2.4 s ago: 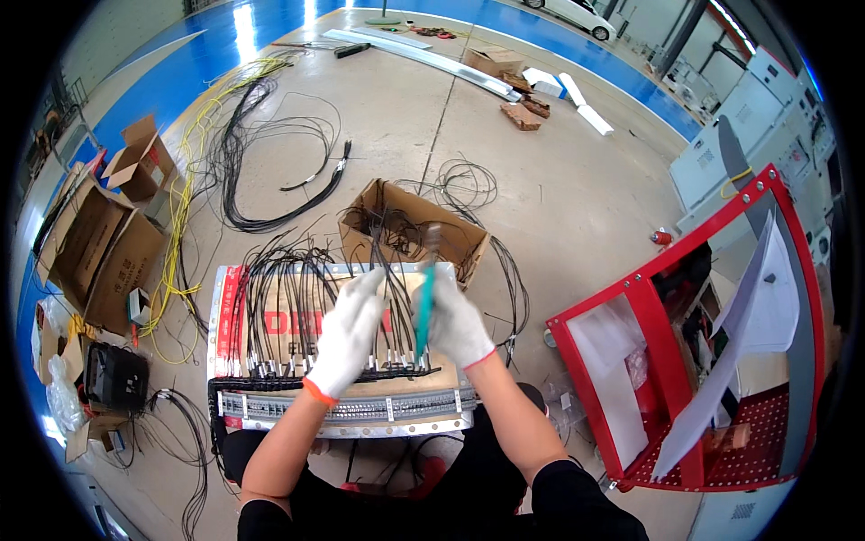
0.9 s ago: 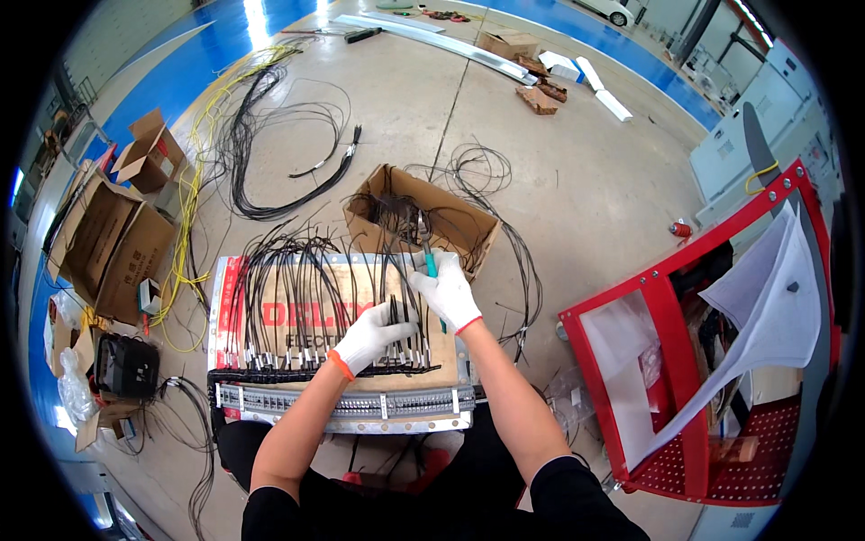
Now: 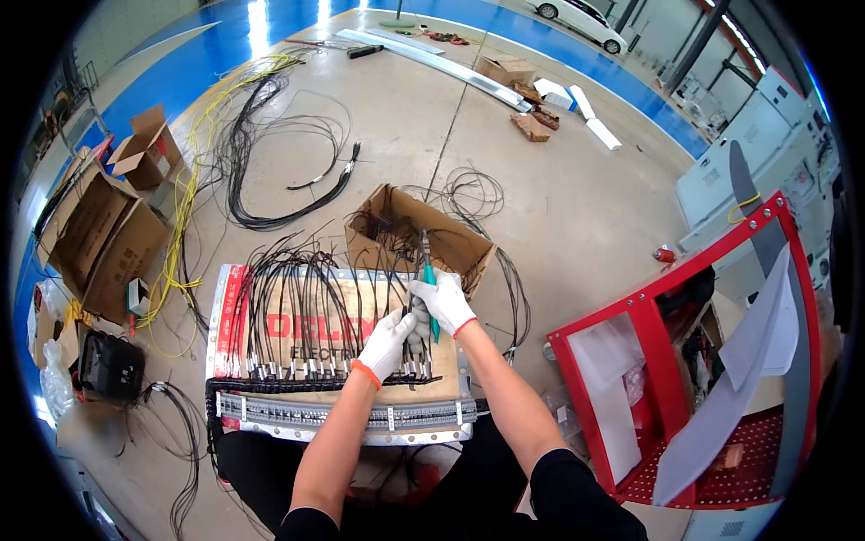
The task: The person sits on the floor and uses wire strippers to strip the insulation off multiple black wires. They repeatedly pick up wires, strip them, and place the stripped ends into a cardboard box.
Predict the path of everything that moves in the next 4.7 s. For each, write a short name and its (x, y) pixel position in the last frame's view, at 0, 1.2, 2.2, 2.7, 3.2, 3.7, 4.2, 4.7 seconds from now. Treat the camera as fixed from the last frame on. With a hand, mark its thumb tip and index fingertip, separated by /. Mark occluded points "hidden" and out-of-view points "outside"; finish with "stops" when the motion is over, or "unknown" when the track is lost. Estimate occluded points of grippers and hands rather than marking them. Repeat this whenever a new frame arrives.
green-handled wire cutters: (428, 272) (443, 302) (426, 254) (439, 326) (453, 310) (431, 311) (444, 308) (451, 310)
bunch of black wires: hidden hidden hidden (410, 296) (425, 315) (410, 305) (421, 304) (422, 298)
left hand: (414, 317)/(423, 318) (420, 315)/(430, 313) (407, 303)/(417, 299) (418, 349)/(405, 337) (423, 358)/(419, 351) (425, 351)/(421, 343) (424, 341)/(421, 339) (425, 315)/(429, 314)
right hand: (413, 282)/(417, 285) (472, 308)/(467, 304) (417, 259)/(420, 257) (430, 339)/(439, 331) (433, 312)/(437, 313) (417, 320)/(426, 308) (429, 318)/(431, 309) (434, 314)/(439, 309)

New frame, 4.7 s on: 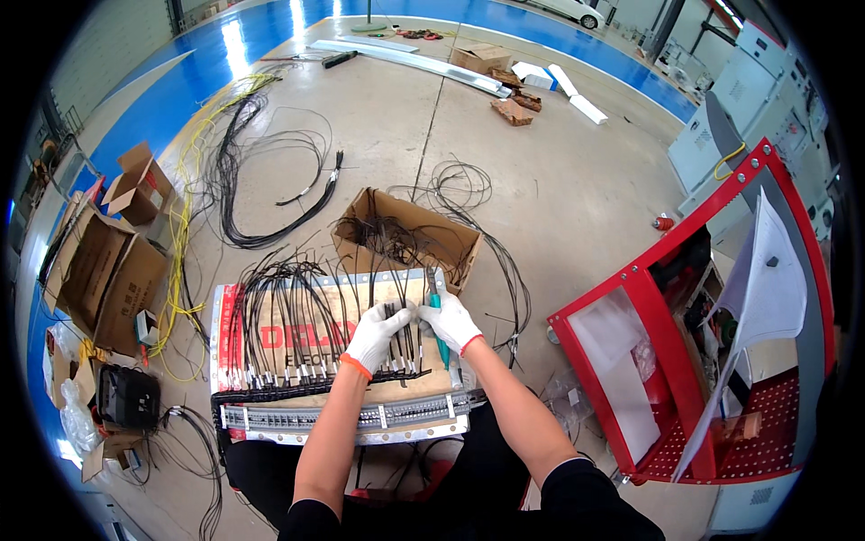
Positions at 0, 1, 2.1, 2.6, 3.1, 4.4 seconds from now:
green-handled wire cutters: (435, 303) (428, 298) (432, 302) (436, 288) stops
bunch of black wires: (404, 295) (410, 300) (405, 293) (395, 280) (399, 285) (391, 276)
left hand: (407, 311)/(412, 309) (409, 341)/(408, 333) (404, 307)/(409, 310) (404, 306)/(406, 308) (405, 307)/(407, 312) (390, 293)/(402, 293)
right hand: (418, 309)/(424, 304) (411, 302)/(420, 300) (414, 305)/(418, 307) (447, 293)/(449, 282) (450, 291)/(453, 287) (438, 286)/(444, 279)

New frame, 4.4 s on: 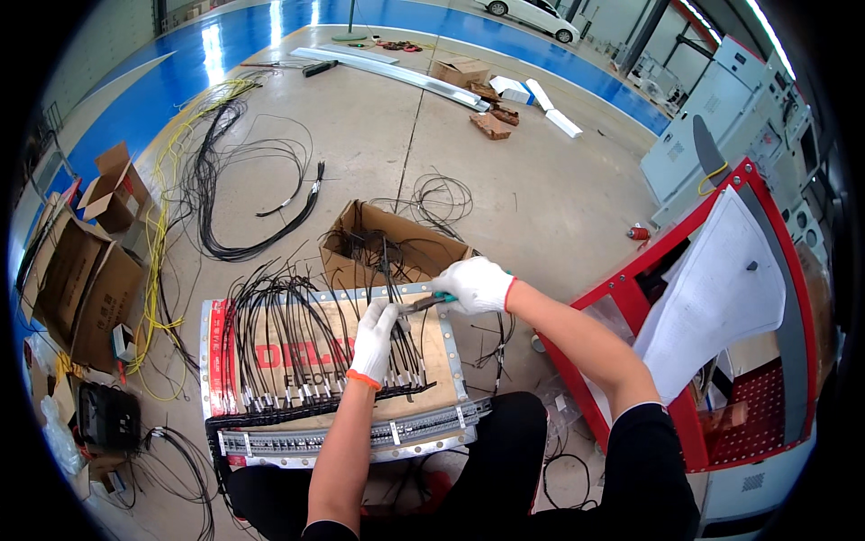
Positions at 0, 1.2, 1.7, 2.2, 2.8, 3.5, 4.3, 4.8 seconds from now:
green-handled wire cutters: (439, 298) (450, 315) (427, 316) (429, 299) (434, 286) (461, 290) (437, 304) (440, 303)
bunch of black wires: (393, 289) (408, 309) (411, 316) (416, 301) (418, 294) (406, 299) (410, 295) (412, 292)
left hand: (394, 307)/(405, 306) (412, 341)/(405, 334) (415, 343)/(410, 341) (417, 341)/(414, 344) (420, 338)/(422, 330) (418, 324)/(420, 321) (420, 326)/(423, 323) (415, 314)/(415, 305)
right hand: (443, 299)/(447, 292) (435, 326)/(437, 334) (413, 331)/(416, 320) (412, 310)/(417, 298) (414, 293)/(417, 290) (464, 292)/(468, 289) (463, 307)/(462, 305) (447, 314)/(452, 299)

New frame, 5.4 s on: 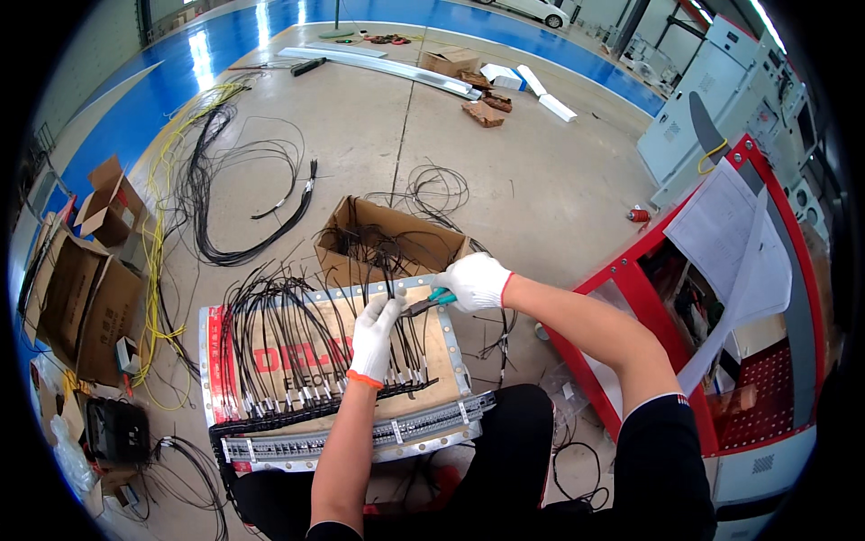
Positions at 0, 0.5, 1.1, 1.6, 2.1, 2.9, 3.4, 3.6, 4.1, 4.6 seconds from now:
green-handled wire cutters: (439, 298) (429, 239) (413, 347) (412, 338) (410, 339) (402, 340) (404, 339) (400, 342) (403, 344) (415, 309)
bunch of black wires: (391, 284) (402, 248) hidden hidden hidden hidden hidden hidden hidden hidden
left hand: (396, 302)/(404, 297) (367, 293)/(374, 281) (349, 318)/(360, 315) (384, 364)/(367, 361) (378, 364)/(363, 360) (374, 358)/(366, 359) (377, 354)/(364, 353) (375, 354)/(365, 354) (373, 328)/(376, 328) (376, 322)/(382, 323)
right hand: (452, 300)/(446, 288) (404, 243)/(405, 257) (408, 364)/(401, 364) (408, 356)/(400, 355) (403, 353)/(397, 356) (400, 350)/(397, 352) (400, 350)/(399, 352) (396, 353)/(396, 352) (402, 354)/(402, 355) (417, 314)/(420, 302)

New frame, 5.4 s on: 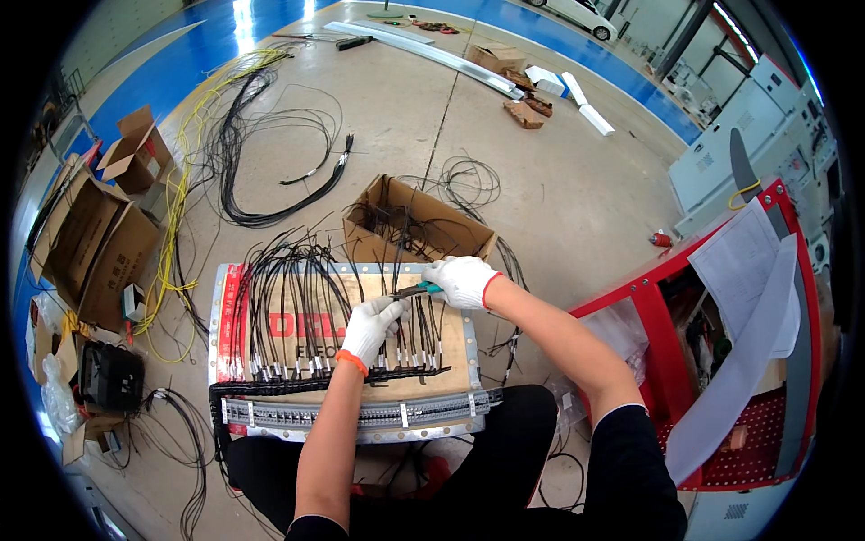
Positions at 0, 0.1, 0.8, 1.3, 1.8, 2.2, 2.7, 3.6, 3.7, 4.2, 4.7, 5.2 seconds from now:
green-handled wire cutters: (426, 287) (427, 286) (430, 284) (462, 279) (420, 316) (415, 308) (411, 308) (443, 279) (438, 283) (423, 291) stops
left hand: (402, 302)/(406, 308) (402, 302)/(406, 308) (400, 292)/(402, 283) (411, 238)/(399, 238) (364, 334)/(368, 323) (390, 335)/(384, 336) (392, 341)/(387, 334) (391, 316)/(396, 311) (387, 311)/(393, 307) (390, 309)/(396, 303) (390, 309)/(395, 304) (378, 292)/(385, 289)
right hand: (436, 296)/(434, 283) (435, 295)/(433, 282) (434, 289)/(430, 280) (457, 288)/(464, 278) (406, 329)/(407, 319) (404, 328)/(405, 322) (394, 318)/(406, 321) (433, 281)/(441, 277) (446, 285)/(446, 278) (442, 295)/(439, 286) (435, 290)/(436, 279) (434, 296)/(438, 285)

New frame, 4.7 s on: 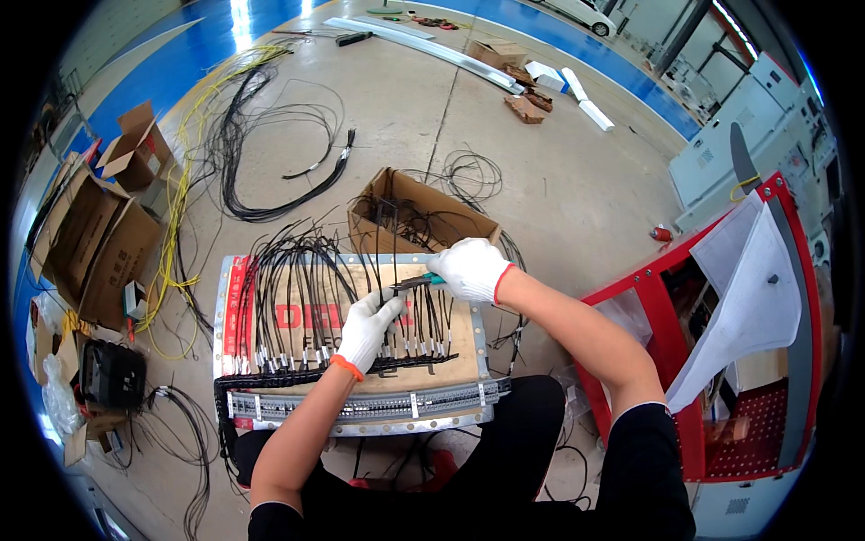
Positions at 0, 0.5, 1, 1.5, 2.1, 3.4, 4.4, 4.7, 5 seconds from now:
green-handled wire cutters: (431, 279) (433, 281) (408, 261) (509, 327) (411, 368) stops
left hand: (399, 299)/(403, 294) (387, 282)/(393, 280) (398, 292)/(402, 291) (444, 520)/(473, 511) outside unknown
right hand: (443, 280)/(443, 269) (442, 286)/(446, 275) (388, 269)/(397, 274) (488, 343)/(496, 343) (488, 494)/(468, 475) (501, 531)/(489, 534) unknown

